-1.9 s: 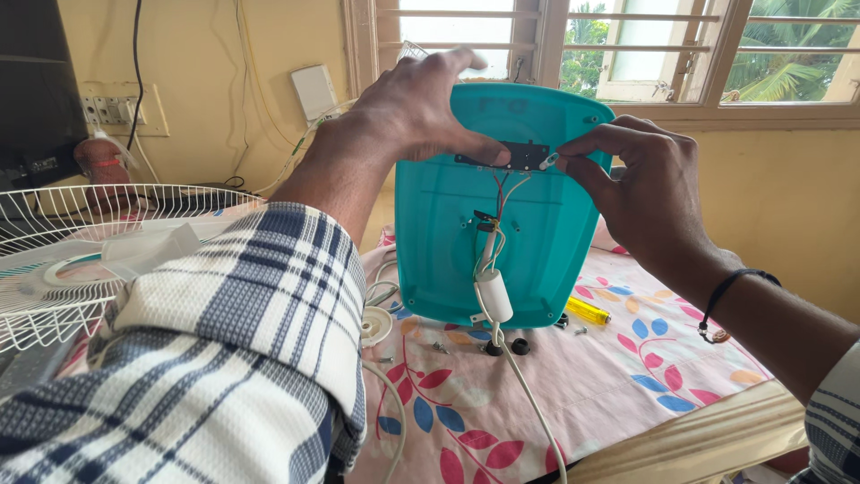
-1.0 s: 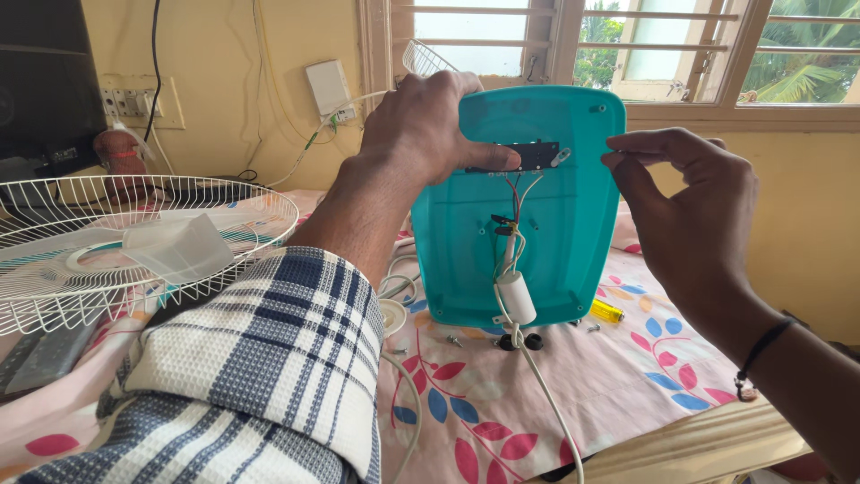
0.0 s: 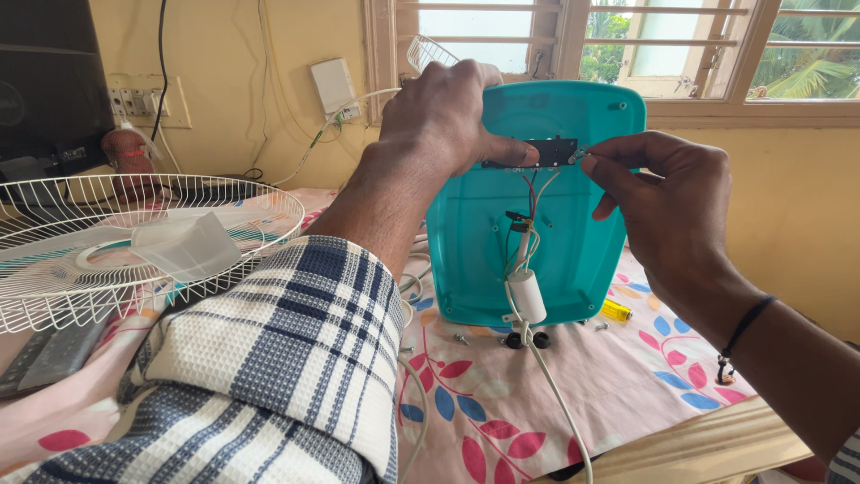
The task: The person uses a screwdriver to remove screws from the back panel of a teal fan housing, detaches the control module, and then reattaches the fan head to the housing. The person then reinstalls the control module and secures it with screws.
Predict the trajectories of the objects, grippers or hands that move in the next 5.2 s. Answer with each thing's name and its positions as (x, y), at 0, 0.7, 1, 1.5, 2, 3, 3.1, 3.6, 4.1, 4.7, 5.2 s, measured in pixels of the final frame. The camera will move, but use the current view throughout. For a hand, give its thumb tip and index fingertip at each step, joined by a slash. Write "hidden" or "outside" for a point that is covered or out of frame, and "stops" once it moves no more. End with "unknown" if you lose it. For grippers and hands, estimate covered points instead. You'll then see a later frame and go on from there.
right hand: (585, 165)/(588, 160) (579, 165)/(584, 162) (582, 161)/(590, 157) (582, 165)/(588, 162) (587, 150)/(588, 166) (579, 159)/(603, 151) (580, 165)/(610, 149) (586, 155)/(600, 160) (587, 137)/(591, 170) (592, 157)/(606, 156) (590, 141)/(599, 168)

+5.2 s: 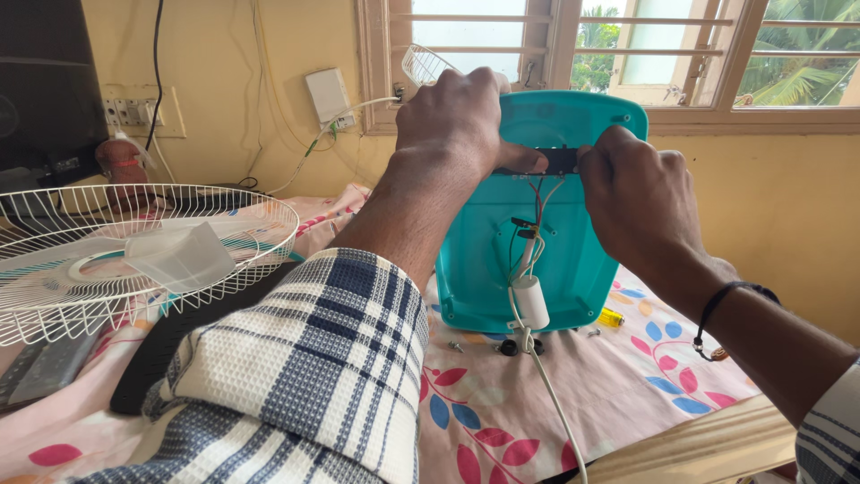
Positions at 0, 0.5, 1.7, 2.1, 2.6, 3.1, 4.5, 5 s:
left hand: (543, 172)/(494, 107) (541, 171)/(492, 104) (532, 175)/(493, 84) (479, 178)/(496, 97) (492, 180)/(514, 73) (494, 179)/(516, 90) stops
right hand: (586, 146)/(596, 172) (582, 164)/(598, 155) (590, 159)/(594, 158) (583, 158)/(596, 166) (588, 151)/(614, 163) (579, 166)/(614, 150) (597, 150)/(615, 152) (598, 157)/(621, 160)

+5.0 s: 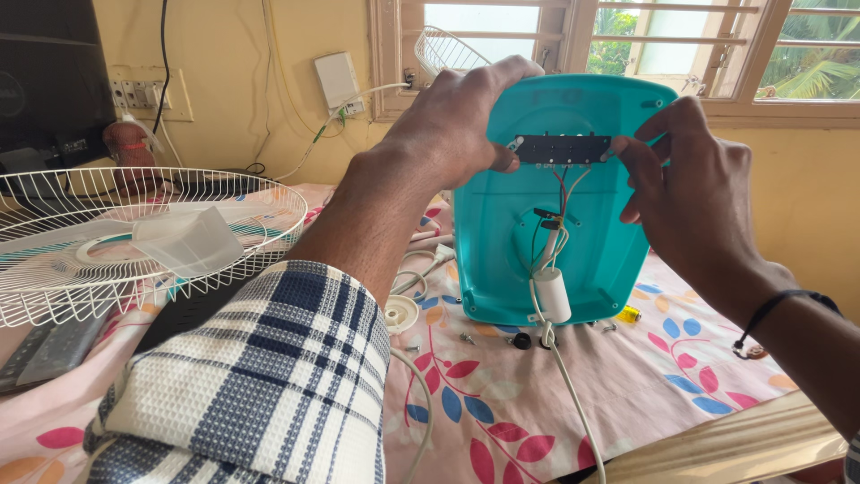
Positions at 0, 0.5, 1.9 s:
left hand: (514, 167)/(534, 75) (514, 169)/(532, 73) (504, 170)/(500, 90)
right hand: (620, 149)/(644, 152) (620, 151)/(623, 155) (659, 289)/(659, 288)

